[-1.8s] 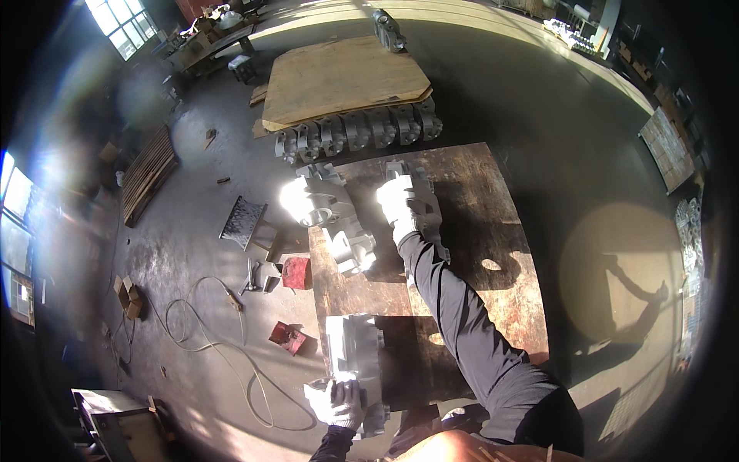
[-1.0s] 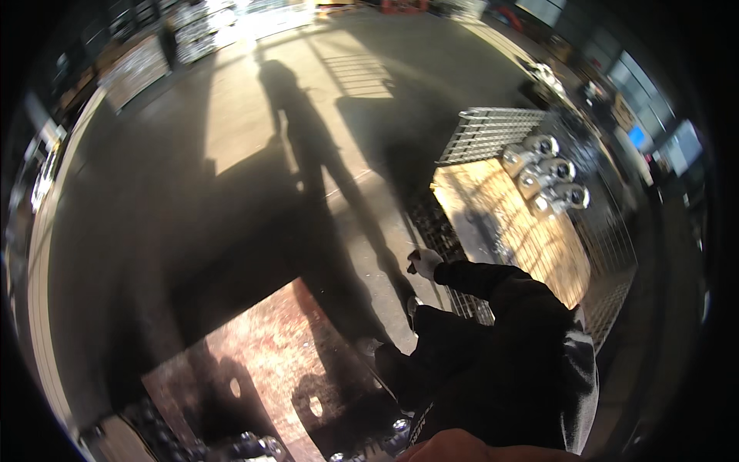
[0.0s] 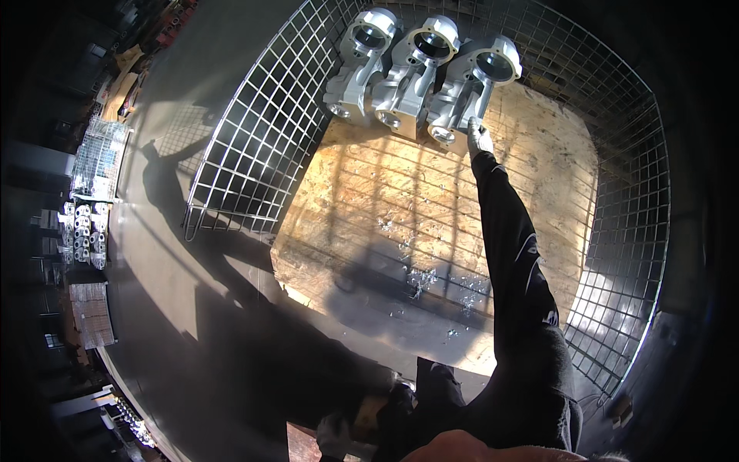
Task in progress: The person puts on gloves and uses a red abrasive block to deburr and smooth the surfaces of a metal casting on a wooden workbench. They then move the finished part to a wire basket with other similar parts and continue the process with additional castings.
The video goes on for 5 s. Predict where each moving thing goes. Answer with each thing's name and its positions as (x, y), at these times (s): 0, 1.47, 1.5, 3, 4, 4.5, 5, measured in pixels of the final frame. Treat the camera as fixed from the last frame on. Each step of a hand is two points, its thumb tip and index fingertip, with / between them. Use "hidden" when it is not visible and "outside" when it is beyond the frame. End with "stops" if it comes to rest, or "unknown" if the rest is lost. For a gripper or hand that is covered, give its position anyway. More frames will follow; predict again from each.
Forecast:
silver metal casting: (472, 90) (450, 284) (445, 290) outside stops
silver metal casting: (413, 76) (413, 76) (413, 76) (413, 76) (423, 86) (408, 206) (418, 218)
left hand: (343, 420)/(336, 412) (389, 325)/(400, 317) (384, 333)/(396, 325) outside (313, 448)/(309, 444) (349, 314)/(350, 307) (368, 265)/(375, 263)
right hand: (469, 119)/(476, 128) (490, 189)/(498, 207) (485, 200)/(494, 214) (363, 353)/(363, 346) (432, 108)/(438, 113) (407, 270)/(410, 269) (491, 129)/(487, 141)

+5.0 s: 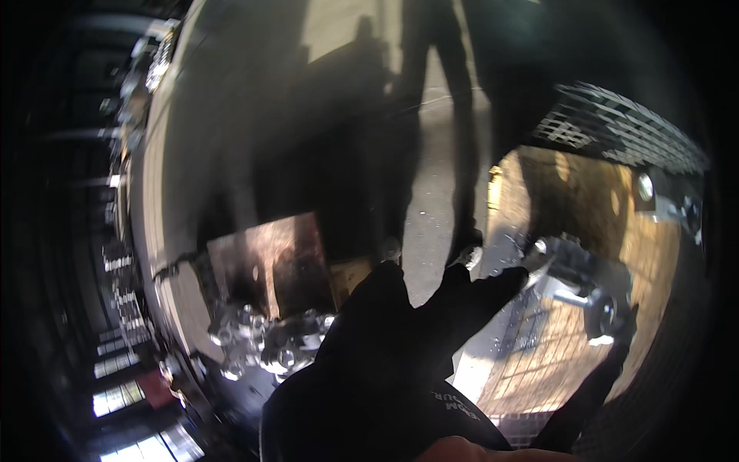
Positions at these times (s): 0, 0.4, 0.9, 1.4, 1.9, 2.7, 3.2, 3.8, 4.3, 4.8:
silver metal casting: (581, 285) (513, 274) (269, 265) (214, 280) (229, 274) stops
silver metal casting: (670, 204) (670, 204) (670, 204) (670, 204) (670, 204) (670, 204) (673, 204) (652, 218) (578, 255) (571, 254)
left hand: (542, 256)/(537, 254) (487, 233)/(492, 239) (255, 243)/(261, 245) (279, 387)/(270, 389) (287, 343)/(282, 338) (318, 269)/(326, 252) (332, 267)/(339, 253) (376, 251)/(382, 239) (505, 225)/(499, 223) (535, 224)/(526, 222)
right hand: (632, 320)/(623, 315) (604, 293)/(601, 287) (294, 251)/(293, 253) (201, 274)/(201, 278) (262, 269)/(262, 271) (586, 239)/(580, 241) (645, 204)/(642, 217) (615, 233)/(613, 234) (508, 285)/(516, 280) (631, 273)/(622, 268)

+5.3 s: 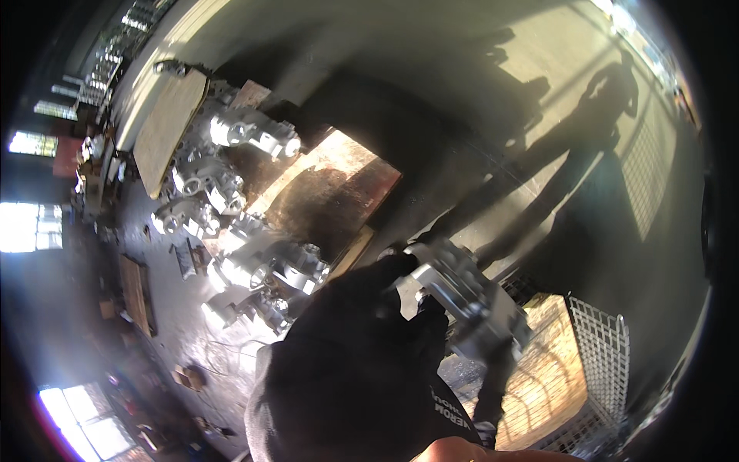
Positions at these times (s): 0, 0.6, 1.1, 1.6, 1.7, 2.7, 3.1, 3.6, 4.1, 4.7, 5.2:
silver metal casting: (468, 300) (318, 205) (331, 213) hidden hidden hidden (358, 229) stops
stained plywood sheet: (537, 375) (537, 375) (537, 375) (479, 398) (478, 401) (466, 430) (461, 441) (460, 445) (446, 445) (456, 436) (455, 340)
left hand: (438, 250)/(433, 248) (284, 198)/(282, 185) (295, 191)/(290, 180) (403, 265)/(412, 248) (414, 296)/(424, 281) (467, 356)/(471, 358) (459, 369)/(471, 371) (392, 367)/(404, 367) (363, 367)/(366, 369) (349, 379)/(357, 378) (352, 349)/(361, 358)
right hand: (514, 340)/(500, 334) (319, 215)/(321, 218) (429, 341)/(428, 341) (355, 387)/(354, 380) (354, 389)/(354, 381) (351, 443)/(356, 444) outside outside outside outside (359, 428)/(363, 426)

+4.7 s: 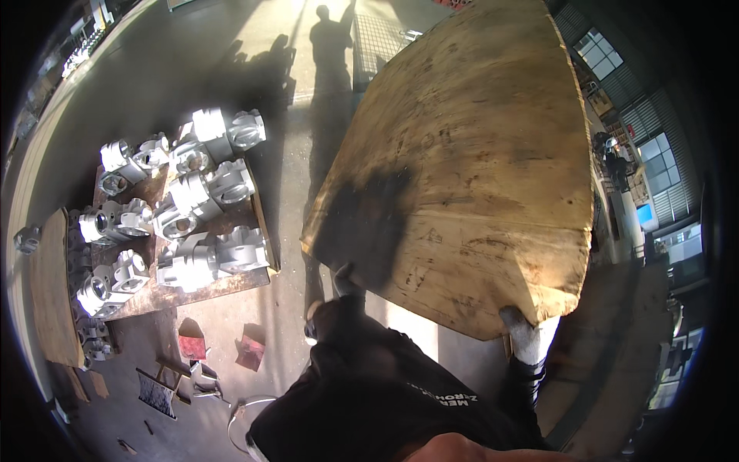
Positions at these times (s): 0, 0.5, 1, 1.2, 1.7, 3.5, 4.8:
stained plywood sheet: (462, 179) (364, 161) (364, 160) (387, 184) (449, 333) (588, 439) (598, 404)
left hand: (347, 263)/(351, 254) (327, 278)/(345, 283) (279, 211)/(283, 204) (294, 179)/(286, 148) (343, 226)/(352, 215) (592, 421)/(597, 425) (605, 388)/(608, 388)
right hand: (505, 310)/(522, 289) (400, 224)/(403, 228) (385, 240)/(392, 242) (430, 280)/(435, 270) (483, 422)/(487, 411) outside (556, 448)/(557, 450)

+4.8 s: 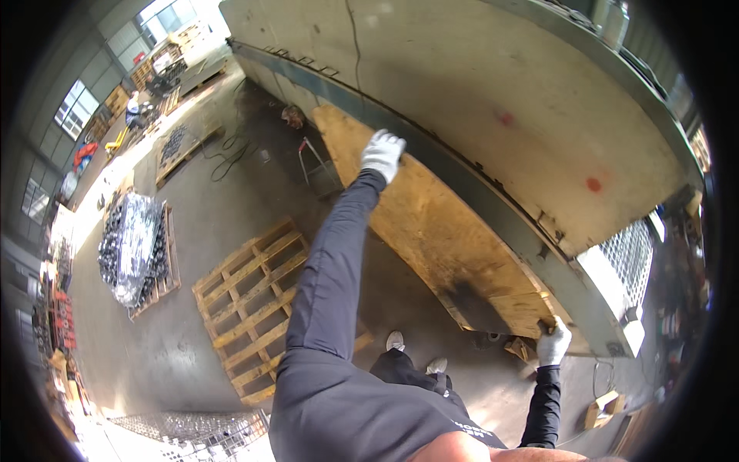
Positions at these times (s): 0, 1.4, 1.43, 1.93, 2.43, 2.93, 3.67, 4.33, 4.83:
stained plywood sheet: (445, 237) (437, 212) stops
left hand: (399, 156)/(401, 144) outside outside outside outside outside outside outside unknown
right hand: (540, 325)/(547, 320) (408, 365)/(402, 351) (397, 383)/(389, 369) outside outside outside outside outside unknown

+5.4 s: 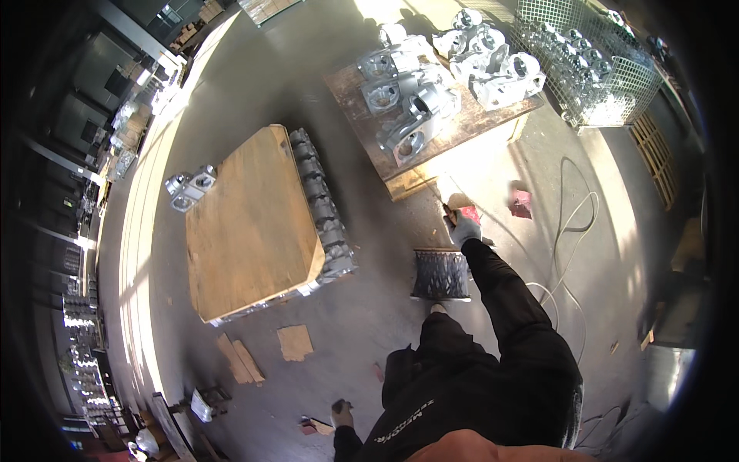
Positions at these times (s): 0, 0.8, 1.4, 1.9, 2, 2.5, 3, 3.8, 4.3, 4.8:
air blow gun with hose: (453, 217) (432, 227) (435, 199) (420, 207) (448, 208) (394, 219) (463, 197) (458, 156) (457, 149) (455, 167)
left hand: (346, 402)/(344, 400) (253, 311)/(252, 307) (315, 236)/(313, 231) (350, 212)/(352, 208) (345, 215)/(347, 210) (291, 259)/(290, 257) (352, 201)/(352, 197) (367, 186)/(364, 174) (401, 160)/(398, 133) (362, 159)/(368, 127)
right hand: (446, 218)/(455, 214) (422, 227)/(434, 228) (425, 203)/(435, 197) (419, 213)/(427, 208) (442, 207)/(451, 212) (394, 225)/(404, 218) (450, 194)/(459, 200) (454, 147)/(455, 160) (447, 145)/(457, 153) (448, 165)/(454, 173)

